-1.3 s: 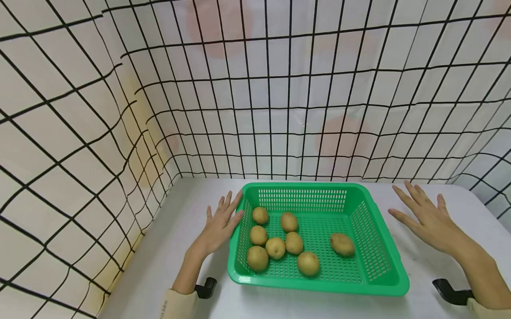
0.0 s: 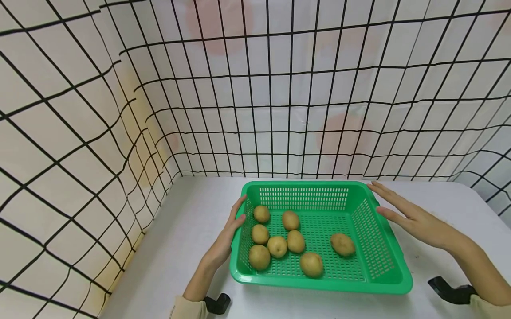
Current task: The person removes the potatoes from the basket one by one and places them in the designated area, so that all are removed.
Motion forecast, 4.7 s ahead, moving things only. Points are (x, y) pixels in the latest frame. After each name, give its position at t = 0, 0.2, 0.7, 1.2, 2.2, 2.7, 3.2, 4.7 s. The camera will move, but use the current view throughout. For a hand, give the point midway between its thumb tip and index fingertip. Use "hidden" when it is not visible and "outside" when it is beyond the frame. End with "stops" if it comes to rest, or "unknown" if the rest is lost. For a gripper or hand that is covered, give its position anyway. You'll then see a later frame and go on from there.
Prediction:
right hand: (378, 196) (374, 195) (360, 199) (354, 199) (333, 193) (319, 194) (305, 198) (292, 213)

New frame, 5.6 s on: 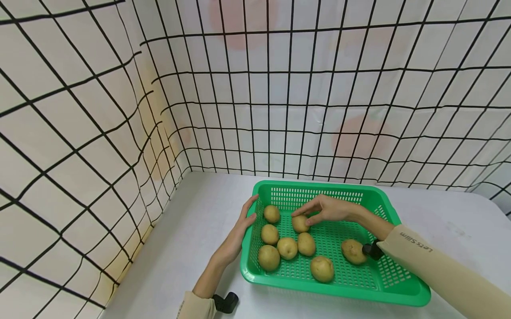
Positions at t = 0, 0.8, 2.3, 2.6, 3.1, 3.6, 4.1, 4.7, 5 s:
yellow-brown oval potato: (301, 223) (301, 223) (301, 216) (304, 213) (313, 207) (333, 199) (368, 191) (420, 202) (433, 220)
right hand: (301, 219) (302, 221) (302, 214) (306, 212) (315, 206) (336, 196) (372, 188) (425, 199) (437, 215)

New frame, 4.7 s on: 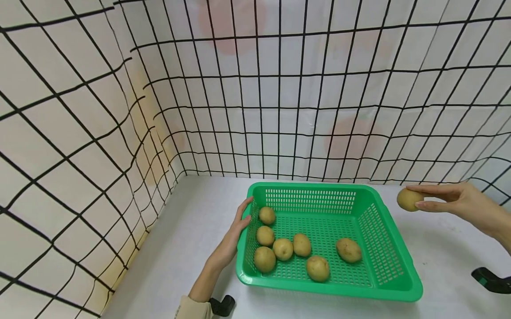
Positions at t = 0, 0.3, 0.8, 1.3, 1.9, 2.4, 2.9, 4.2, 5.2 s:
yellow-brown oval potato: (410, 199) (423, 216) (433, 231) (434, 238) stops
right hand: (415, 196) (427, 211) (433, 225) (434, 233) (436, 234) (437, 233) (442, 224) (376, 177) (317, 184)

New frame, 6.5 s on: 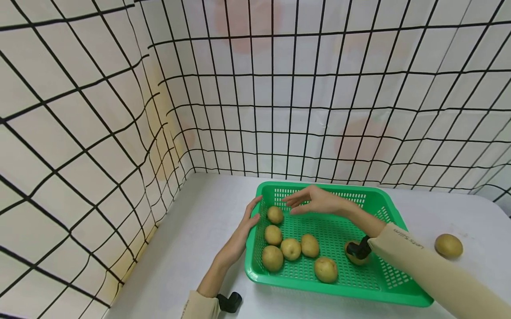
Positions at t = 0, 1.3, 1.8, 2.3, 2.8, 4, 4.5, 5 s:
yellow oblong potato: (275, 215) (275, 216) (275, 216) (275, 216) (278, 215) (313, 192) (335, 190) (363, 186)
right hand: (291, 206) (281, 215) (278, 214) (276, 215) (278, 214) (314, 190) (336, 188) (368, 183)

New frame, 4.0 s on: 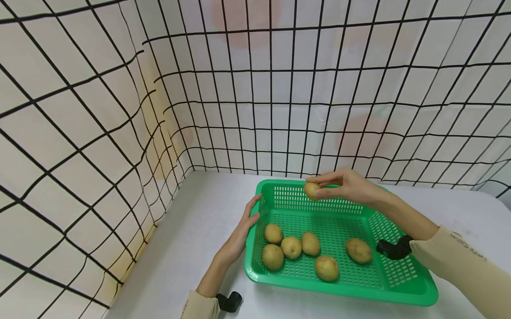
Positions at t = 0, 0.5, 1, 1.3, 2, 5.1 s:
yellow oblong potato: (313, 191) (336, 188) (365, 184) (386, 184) (433, 201) (483, 247)
right hand: (314, 188) (336, 186) (369, 180) (391, 181) (438, 195) unknown

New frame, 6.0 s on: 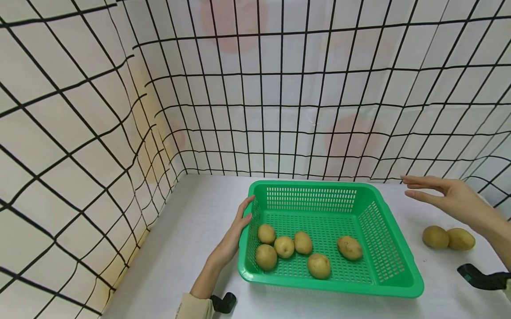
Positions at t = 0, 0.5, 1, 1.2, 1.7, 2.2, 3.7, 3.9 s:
right hand: (407, 185) (374, 176) (343, 179) (332, 184) (315, 198) (308, 217) (305, 240) (305, 241)

